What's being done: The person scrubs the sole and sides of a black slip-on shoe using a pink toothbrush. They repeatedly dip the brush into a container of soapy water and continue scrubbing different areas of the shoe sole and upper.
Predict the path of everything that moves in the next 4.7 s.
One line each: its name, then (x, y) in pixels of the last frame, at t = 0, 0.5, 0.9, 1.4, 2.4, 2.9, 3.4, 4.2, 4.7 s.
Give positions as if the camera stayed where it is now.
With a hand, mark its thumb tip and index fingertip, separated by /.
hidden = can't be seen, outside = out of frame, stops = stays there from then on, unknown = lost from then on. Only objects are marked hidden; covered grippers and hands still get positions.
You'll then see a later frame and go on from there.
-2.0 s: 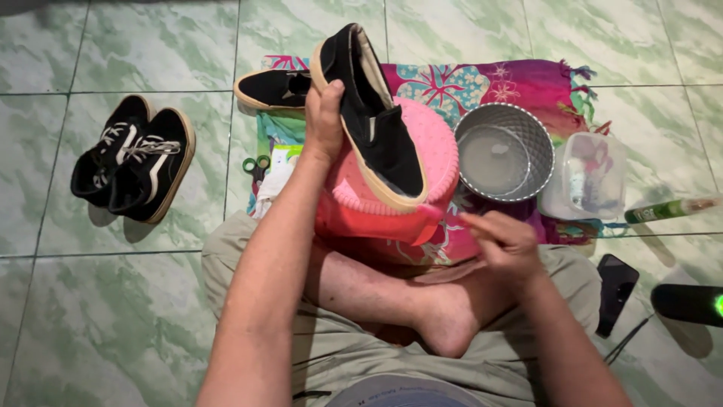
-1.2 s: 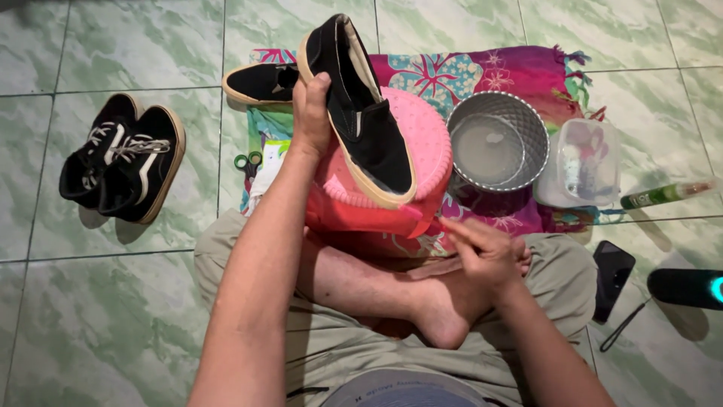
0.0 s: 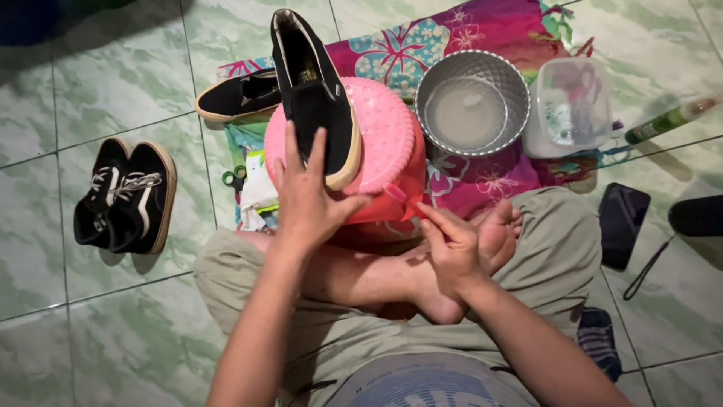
pink toothbrush: (409, 202) (360, 193) (375, 183) (347, 184) (336, 178) (339, 174) (393, 170) (340, 198) (343, 163)
left hand: (371, 206)/(319, 125) (357, 181)/(315, 142) (352, 181)/(319, 149) (329, 177)/(310, 166) (326, 170)/(310, 164) (328, 172)/(312, 164) (327, 162)/(310, 160) (333, 166)/(314, 159) (333, 168)/(315, 155)
right hand: (425, 218)/(418, 202) (385, 210)/(374, 196) (391, 202)/(381, 189) (378, 198)/(361, 190) (378, 195)/(354, 184) (374, 193)/(351, 183) (405, 206)/(410, 181) (376, 215)/(362, 199) (388, 199)/(361, 183)

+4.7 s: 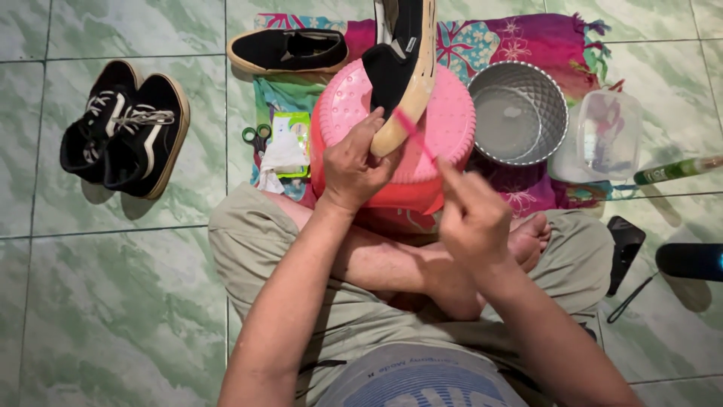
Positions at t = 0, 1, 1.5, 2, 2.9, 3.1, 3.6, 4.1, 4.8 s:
pink toothbrush: (420, 140) (430, 133) (445, 110) (449, 94) (437, 95) (412, 141) (406, 170) (449, 89) (397, 174)
right hand: (456, 186)/(438, 164) (459, 169)/(443, 144) (463, 153)/(451, 131) (466, 141)/(458, 113) (466, 140)/(448, 111) (450, 178)/(428, 150) (450, 201)/(425, 178) (476, 131)/(465, 105) (444, 210)/(420, 189)

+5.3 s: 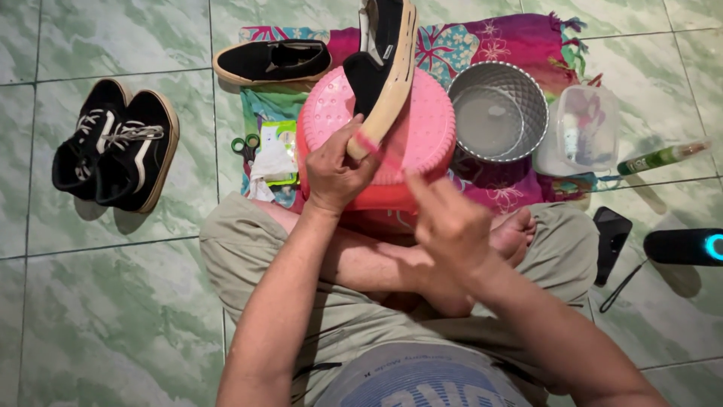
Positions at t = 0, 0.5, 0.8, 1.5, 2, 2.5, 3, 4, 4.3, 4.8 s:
pink toothbrush: (389, 159) (380, 172) (408, 135) (408, 123) (418, 98) (404, 139) (399, 147) (392, 174) (392, 165) (385, 175)
right hand: (426, 200)/(401, 172) (420, 205)/(397, 184) (434, 176)/(418, 148) (425, 170)/(413, 140) (428, 145)/(419, 116) (429, 183)/(412, 157) (435, 195)/(410, 163) (429, 206)/(404, 186) (426, 201)/(405, 177) (427, 199)/(404, 179)

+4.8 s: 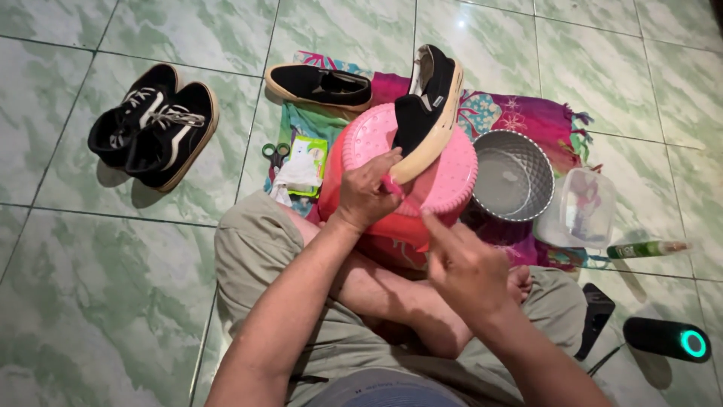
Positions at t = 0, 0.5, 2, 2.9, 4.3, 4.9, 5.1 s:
pink toothbrush: (411, 202) (468, 136) (432, 168) (445, 165) (459, 131) (453, 139) (415, 184)
right hand: (444, 232)/(429, 210) (491, 173)/(480, 150) (462, 199)/(451, 180) (451, 194)/(450, 175) (464, 172)/(458, 146) (451, 181)/(450, 155) (436, 224)/(423, 200)

